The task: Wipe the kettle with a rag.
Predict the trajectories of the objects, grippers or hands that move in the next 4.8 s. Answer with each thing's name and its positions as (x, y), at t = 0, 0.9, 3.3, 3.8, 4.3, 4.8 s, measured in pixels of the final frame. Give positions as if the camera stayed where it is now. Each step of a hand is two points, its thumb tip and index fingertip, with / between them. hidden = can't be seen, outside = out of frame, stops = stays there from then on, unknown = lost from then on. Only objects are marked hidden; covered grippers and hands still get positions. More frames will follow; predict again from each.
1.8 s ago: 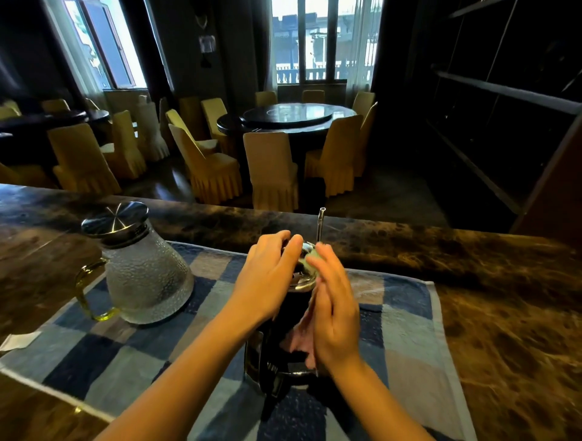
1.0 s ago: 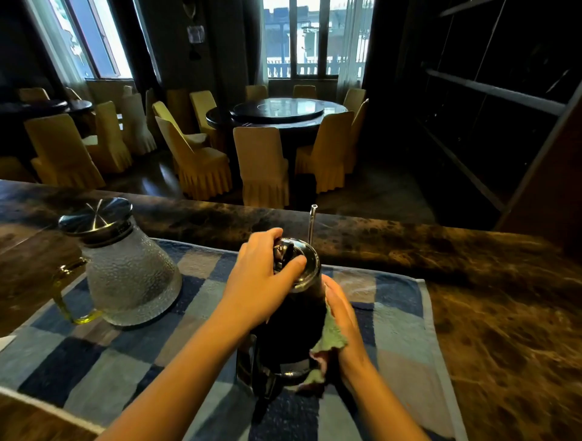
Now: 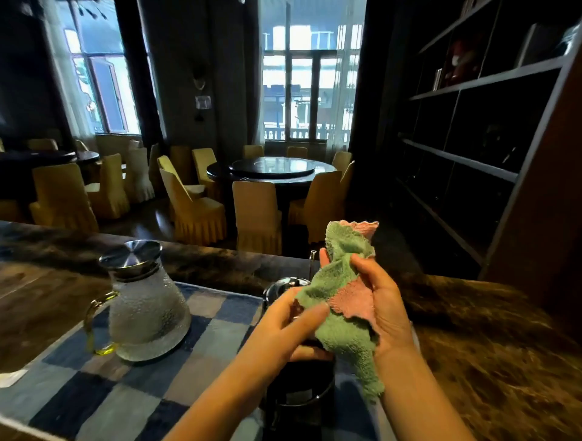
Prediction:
green and pink rag: (346, 296) (215, 292) (224, 320) (250, 352) (256, 350) (239, 335)
black gooseneck kettle: (296, 368) (296, 368) (311, 364) (307, 355) (308, 351) (310, 352)
left hand: (329, 310)/(333, 294) (198, 247)/(239, 254) (233, 289)/(268, 279) (249, 325)/(255, 307) (255, 321)/(254, 317) (249, 331)/(253, 301)
right hand: (348, 252)/(328, 235) (209, 253)/(215, 226) (279, 261)/(277, 264) (272, 271)/(275, 268) (271, 276)/(277, 276) (278, 274)/(278, 277)

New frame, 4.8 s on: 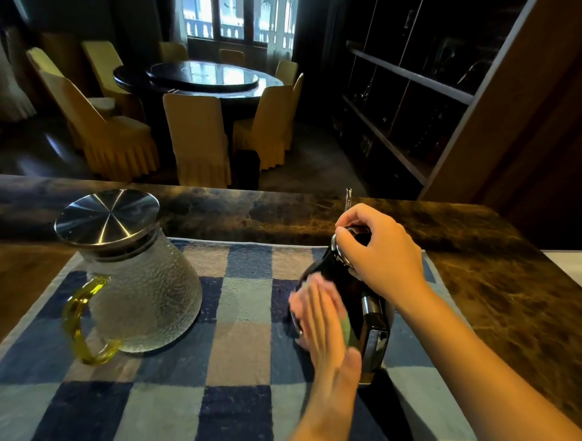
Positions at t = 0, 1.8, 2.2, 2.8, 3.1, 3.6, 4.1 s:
green and pink rag: (320, 311) hidden (313, 303) (323, 255) (323, 313) (327, 248) (348, 305)
right hand: (338, 225)/(337, 228) (336, 232)/(339, 229) (355, 285)/(331, 226) (353, 284)/(344, 223) (353, 287)/(345, 233) (353, 286)/(352, 200) (347, 285)/(345, 232)

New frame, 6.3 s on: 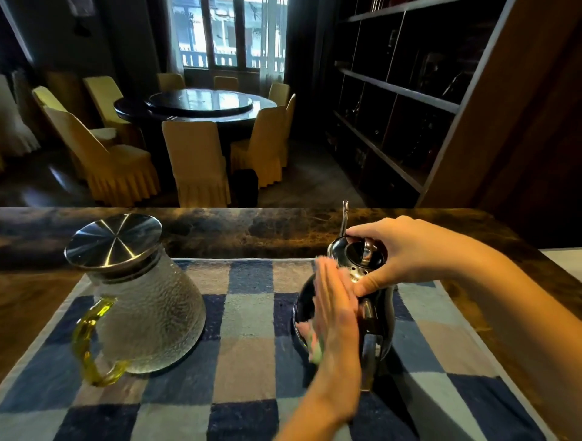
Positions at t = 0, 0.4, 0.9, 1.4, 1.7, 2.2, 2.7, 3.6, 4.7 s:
green and pink rag: (315, 335) (276, 326) (307, 271) (325, 293) (330, 290) (331, 313) (348, 313) (306, 292) (383, 309)
black gooseneck kettle: (356, 311) (345, 308) (341, 305) (351, 307) (349, 309) (349, 307) (353, 306) (337, 306) (388, 312)
left hand: (339, 278)/(330, 254) (302, 292)/(313, 275) (307, 256)/(331, 262) (313, 260)/(308, 249) (321, 233)/(314, 224) (322, 235)/(344, 242) (328, 236)/(347, 225) (319, 262)/(323, 265) (378, 302)/(385, 310)
right hand: (345, 294)/(337, 224) (344, 292)/(336, 223) (345, 294)/(335, 223) (348, 293)/(337, 223) (344, 292)/(336, 222) (345, 292)/(337, 223) (345, 293)/(336, 221) (346, 297)/(330, 224) (359, 284)/(339, 245)

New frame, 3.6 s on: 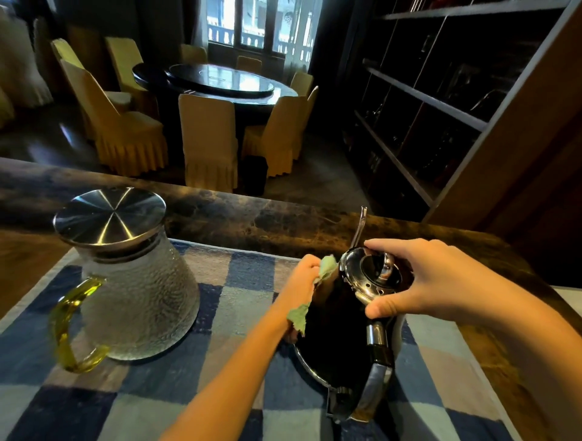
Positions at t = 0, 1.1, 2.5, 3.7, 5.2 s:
green and pink rag: (309, 298) (399, 338) (385, 427) (415, 376) (394, 382)
black gooseneck kettle: (347, 326) (400, 339) stops
left hand: (328, 269)/(332, 273) (395, 329)/(402, 340) (372, 412)/(381, 391) (422, 358)/(404, 393) (376, 336)/(394, 362)
right hand: (362, 320)/(351, 232) (376, 306)/(357, 256) (378, 305)/(353, 254) (374, 298)/(351, 249) (373, 299)/(350, 250)

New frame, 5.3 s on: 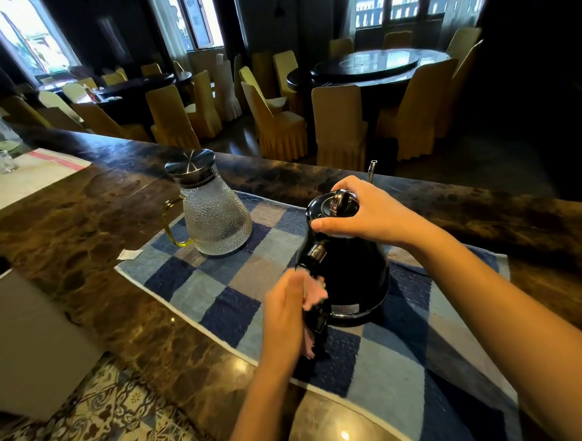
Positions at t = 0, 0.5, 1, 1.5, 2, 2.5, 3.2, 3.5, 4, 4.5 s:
green and pink rag: (312, 298) (310, 305) (330, 299) (311, 298) (323, 251) (316, 255) (306, 316) (320, 343) (309, 343) (314, 354)
left hand: (300, 267)/(314, 299) (303, 273)/(321, 300) (337, 256)/(318, 283) (319, 297)/(306, 259) (332, 252)/(311, 234) (331, 250)/(308, 232) (287, 268)/(294, 270) (301, 296)/(320, 319) (332, 331)/(311, 322) (327, 335)/(330, 326)

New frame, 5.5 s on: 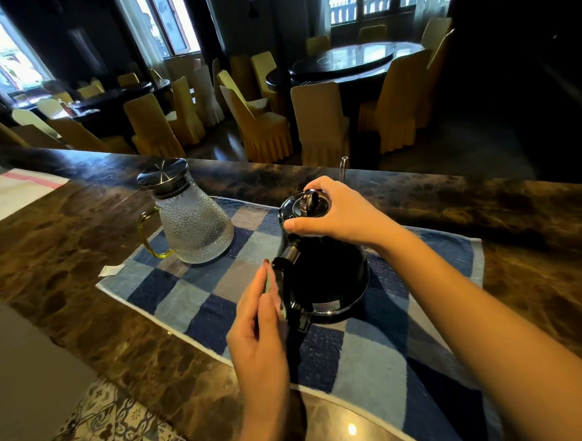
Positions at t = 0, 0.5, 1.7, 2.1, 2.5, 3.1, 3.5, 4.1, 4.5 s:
green and pink rag: (275, 296) (289, 261) (322, 201) (322, 213) (332, 224) (368, 211) (344, 220) (337, 190) (338, 215)
black gooseneck kettle: (324, 266) (326, 266) (323, 271) (310, 267) (310, 263) stops
left hand: (271, 282)/(267, 257) (292, 270)/(287, 245) (333, 244)/(302, 181) (326, 232)/(301, 182) (327, 231)/(301, 184) (329, 226)/(309, 182) stops
right hand: (283, 223)/(299, 190) (282, 224)/(299, 191) (326, 202)/(328, 200) (308, 204)/(307, 203) (317, 213)/(309, 208) (382, 194)/(378, 181) (326, 233)/(321, 221) (330, 194)/(328, 186) (324, 218)/(323, 212)

